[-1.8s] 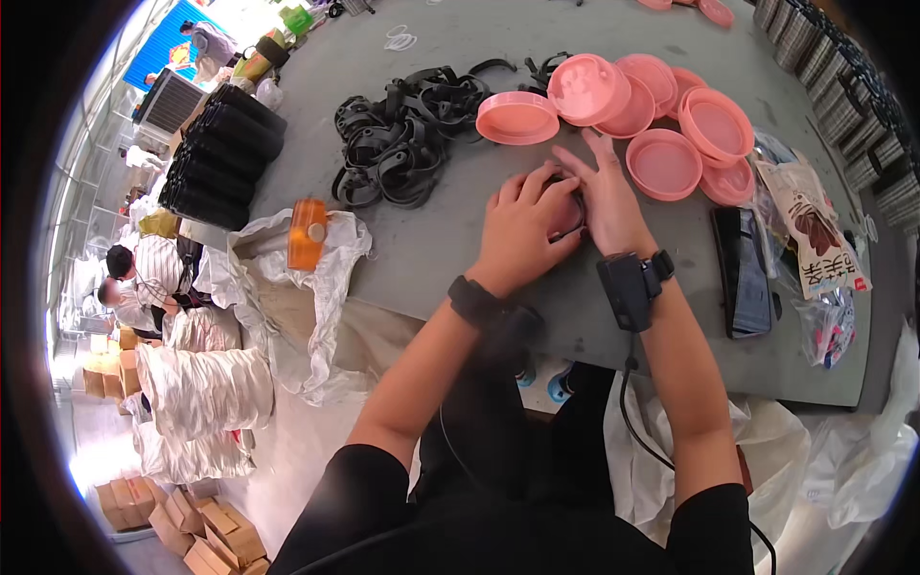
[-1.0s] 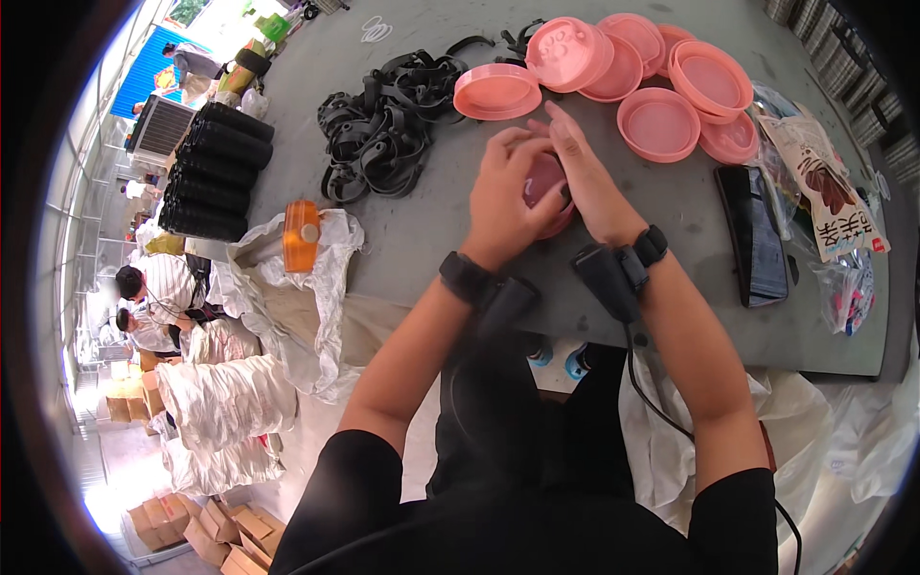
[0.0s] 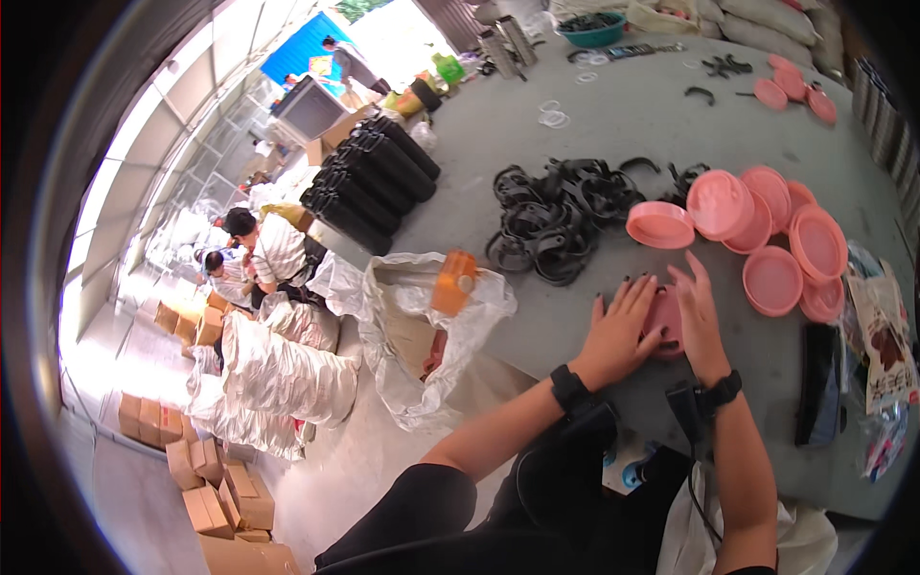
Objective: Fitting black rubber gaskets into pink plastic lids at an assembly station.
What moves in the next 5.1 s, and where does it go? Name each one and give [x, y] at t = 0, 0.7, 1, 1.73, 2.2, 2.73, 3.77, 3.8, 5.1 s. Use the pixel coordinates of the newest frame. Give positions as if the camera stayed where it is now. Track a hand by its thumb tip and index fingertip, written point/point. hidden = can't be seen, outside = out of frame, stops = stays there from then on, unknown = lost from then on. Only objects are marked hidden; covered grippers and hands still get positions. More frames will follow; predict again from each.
pink plastic lid: [663, 321] [566, 309] [414, 337] hidden hidden hidden hidden hidden hidden
curved black rubber strip: [667, 345] [562, 345] [410, 360] hidden hidden hidden hidden hidden hidden
pink plastic lid: [660, 226] [660, 226] [660, 226] [662, 219] [676, 298] [672, 296] [678, 297] [680, 294] [669, 338]
curved black rubber strip: hidden hidden hidden hidden hidden hidden [720, 262] [725, 262] [716, 289]
curved black rubber strip: hidden hidden hidden hidden hidden hidden [688, 268] [683, 262] [663, 258]
left hand: [657, 338]/[649, 281] [582, 342]/[540, 280] [432, 347]/[384, 325] [651, 239]/[640, 182] [673, 340]/[671, 316] [654, 224]/[656, 213] [681, 304]/[682, 265] [682, 322]/[684, 273] [642, 374]/[643, 342]
right hand: [683, 284]/[688, 254] [706, 265]/[702, 252] [699, 268]/[697, 254] [706, 271]/[717, 232] [724, 265]/[729, 240] [720, 265]/[719, 253] [701, 269]/[716, 280] [705, 267]/[720, 285] [690, 315]/[695, 305]

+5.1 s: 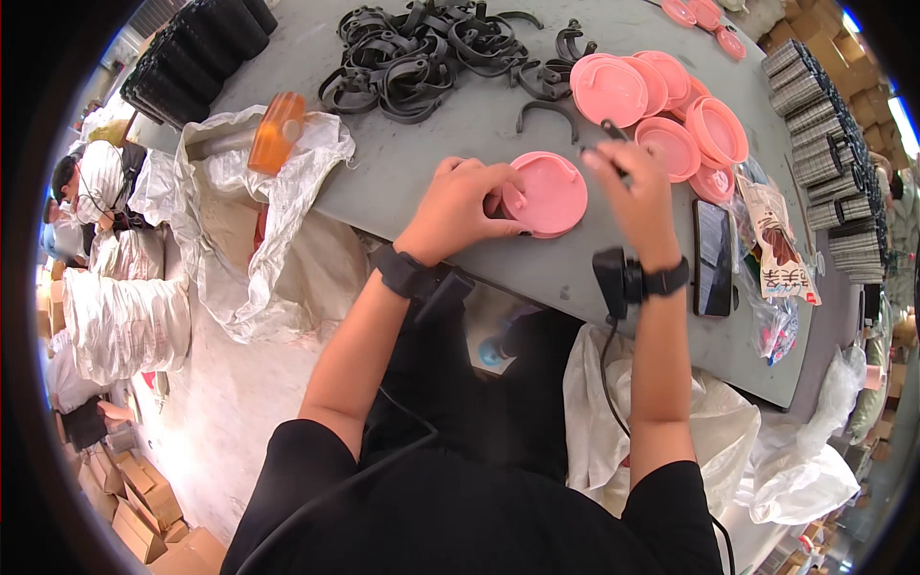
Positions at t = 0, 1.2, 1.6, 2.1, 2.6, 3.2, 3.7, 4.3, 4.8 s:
curved black rubber strip: [618, 141] [563, 207] [572, 226] [575, 226] [578, 227] [554, 230] [586, 189] [528, 162] [526, 159]
left hand: [516, 232]/[517, 194] [523, 222]/[529, 184] [528, 222]/[524, 203] [529, 225]/[520, 207] [526, 228]/[523, 210] [554, 241]/[525, 209] [566, 220]/[547, 189] [513, 202]/[512, 147] [537, 246]/[542, 162]
right hand: [585, 163]/[588, 155] [539, 212]/[547, 200] [582, 180]/[595, 180] [587, 171]/[598, 175] [564, 177]/[595, 181] [573, 184]/[595, 191] [586, 183]/[578, 187] [569, 185]/[569, 183] [602, 123]/[637, 84]

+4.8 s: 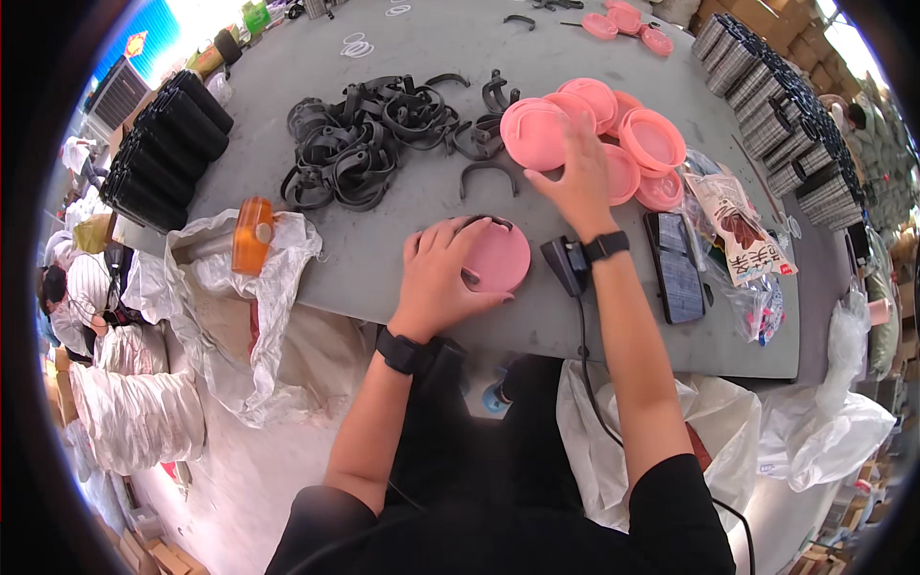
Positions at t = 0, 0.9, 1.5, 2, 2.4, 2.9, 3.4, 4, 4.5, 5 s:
pink plastic lid: [493, 257] [309, 285] hidden hidden hidden hidden hidden hidden hidden hidden
curved black rubber strip: [471, 221] [270, 286] hidden hidden hidden hidden hidden hidden hidden hidden
pink plastic lid: [538, 135] [547, 138] [501, 199] [479, 258] [455, 247] [431, 233] [433, 234] [430, 233] [429, 234] [440, 235]
curved black rubber strip: [489, 164] [489, 164] [489, 164] [523, 187] [509, 193] [466, 224] [454, 200] [444, 205] [446, 204] [479, 209]
left hand: [501, 298]/[486, 222] [338, 308]/[286, 270] [315, 290]/[274, 260] [494, 301]/[476, 237] [468, 280]/[441, 243] [451, 271]/[440, 250] [450, 269]/[437, 248] [438, 270]/[432, 249] [437, 268]/[434, 248] [446, 273]/[440, 251]
right hand: [538, 166]/[561, 119] [563, 155]/[571, 129] [519, 177]/[509, 170] [517, 192]/[504, 174] [512, 200]/[503, 190] [466, 259]/[462, 249] [462, 252]/[454, 249] [454, 258]/[450, 243] [457, 259]/[452, 252] [460, 216]/[460, 192]

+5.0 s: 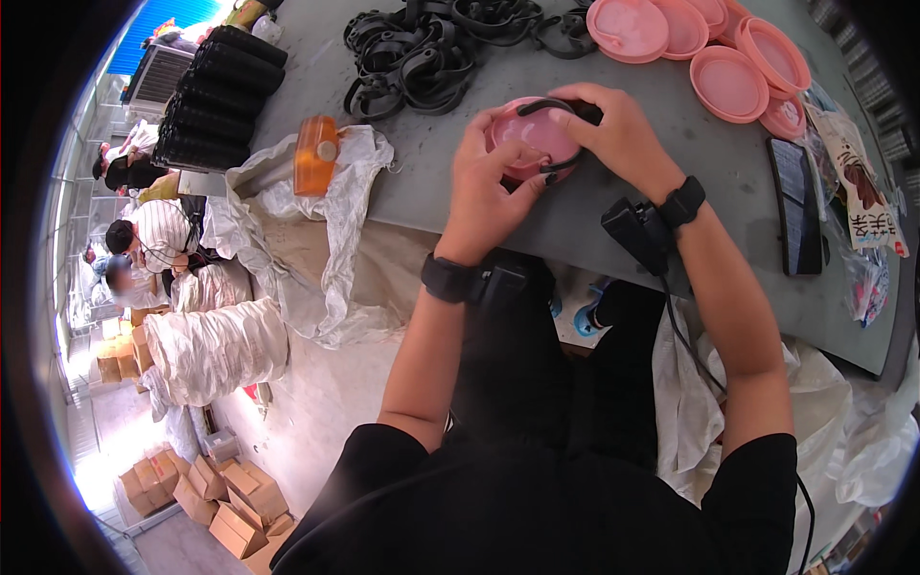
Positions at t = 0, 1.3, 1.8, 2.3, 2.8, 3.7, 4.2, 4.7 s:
pink plastic lid: [533, 138] [550, 150] [556, 152] [562, 152] [565, 152] [576, 152] [561, 166] [570, 162]
curved black rubber strip: [579, 111] [591, 157] [597, 156] [599, 155] [601, 160] [571, 132] [513, 145] [527, 170]
left hand: [541, 182]/[534, 157] [557, 196]/[558, 171] [561, 193]/[560, 173] [569, 191]/[554, 169] [562, 187]/[554, 169] [593, 163]/[549, 98] [509, 157]/[511, 119] [546, 176]/[528, 130]
right hand: [556, 117]/[555, 91] [566, 101]/[573, 97] [573, 104]/[577, 99] [555, 119]/[550, 100] [555, 118]/[564, 104] [574, 117]/[544, 92] [563, 127]/[552, 103] [573, 115]/[565, 92]

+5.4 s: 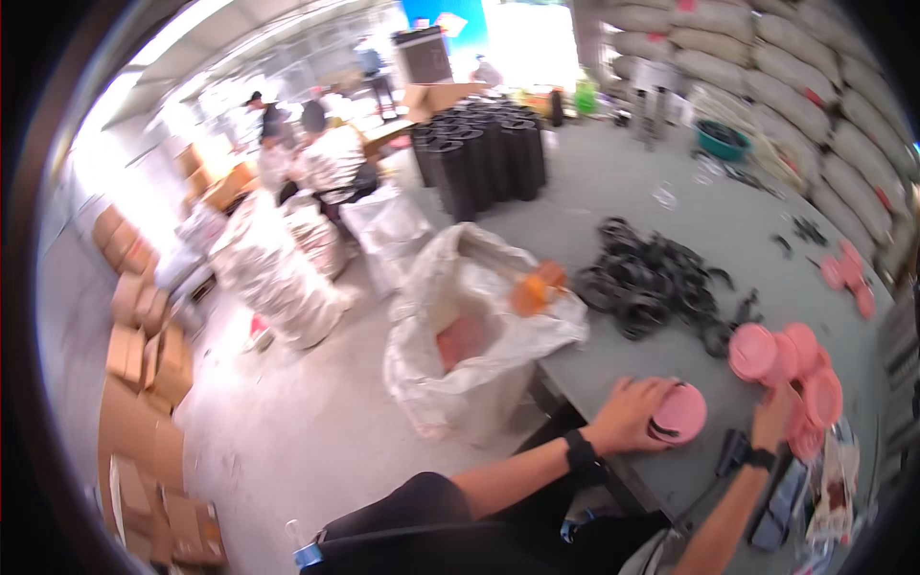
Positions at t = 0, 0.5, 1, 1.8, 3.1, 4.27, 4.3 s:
pink plastic lid: [677, 413] [486, 327] hidden hidden hidden hidden hidden
curved black rubber strip: [658, 427] [471, 344] hidden hidden hidden hidden hidden
pink plastic lid: [789, 411] [765, 393] [674, 389] stops
curved black rubber strip: hidden hidden hidden [721, 351] [719, 397] [689, 374] [689, 375]
left hand: [669, 443]/[674, 383] [494, 351]/[459, 301] [633, 410]/[639, 357] [662, 417]/[663, 392] [663, 406]/[669, 396] [668, 421]/[664, 401] [668, 420]/[664, 402]
right hand: [764, 410]/[781, 380] [785, 376]/[792, 355] [702, 378]/[702, 365] [711, 345]/[717, 341] [700, 400]/[705, 386] [674, 413]/[680, 404] [674, 414]/[681, 405]

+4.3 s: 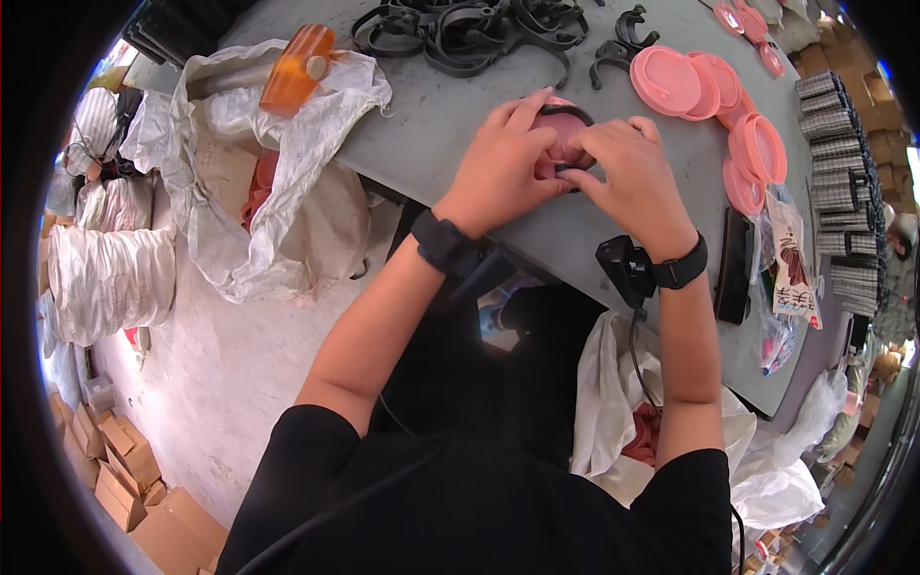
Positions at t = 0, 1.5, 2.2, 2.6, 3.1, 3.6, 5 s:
pink plastic lid: [561, 139] [566, 140] [567, 146] [563, 147] [562, 141] hidden [498, 151]
curved black rubber strip: [578, 115] [591, 161] [588, 170] [583, 173] [570, 173] [559, 154] [441, 149]
left hand: [564, 183]/[550, 159] [568, 175]/[566, 101] [561, 185]/[557, 121] [563, 182]/[555, 93] [560, 180]/[558, 90] [579, 185]/[564, 111] [476, 203]/[461, 129]
right hand: [572, 174]/[579, 160] [573, 104]/[567, 96] [567, 109]/[566, 104] [570, 105]/[579, 113] [574, 87]/[572, 94] [560, 101]/[558, 94] [602, 77]/[585, 79]

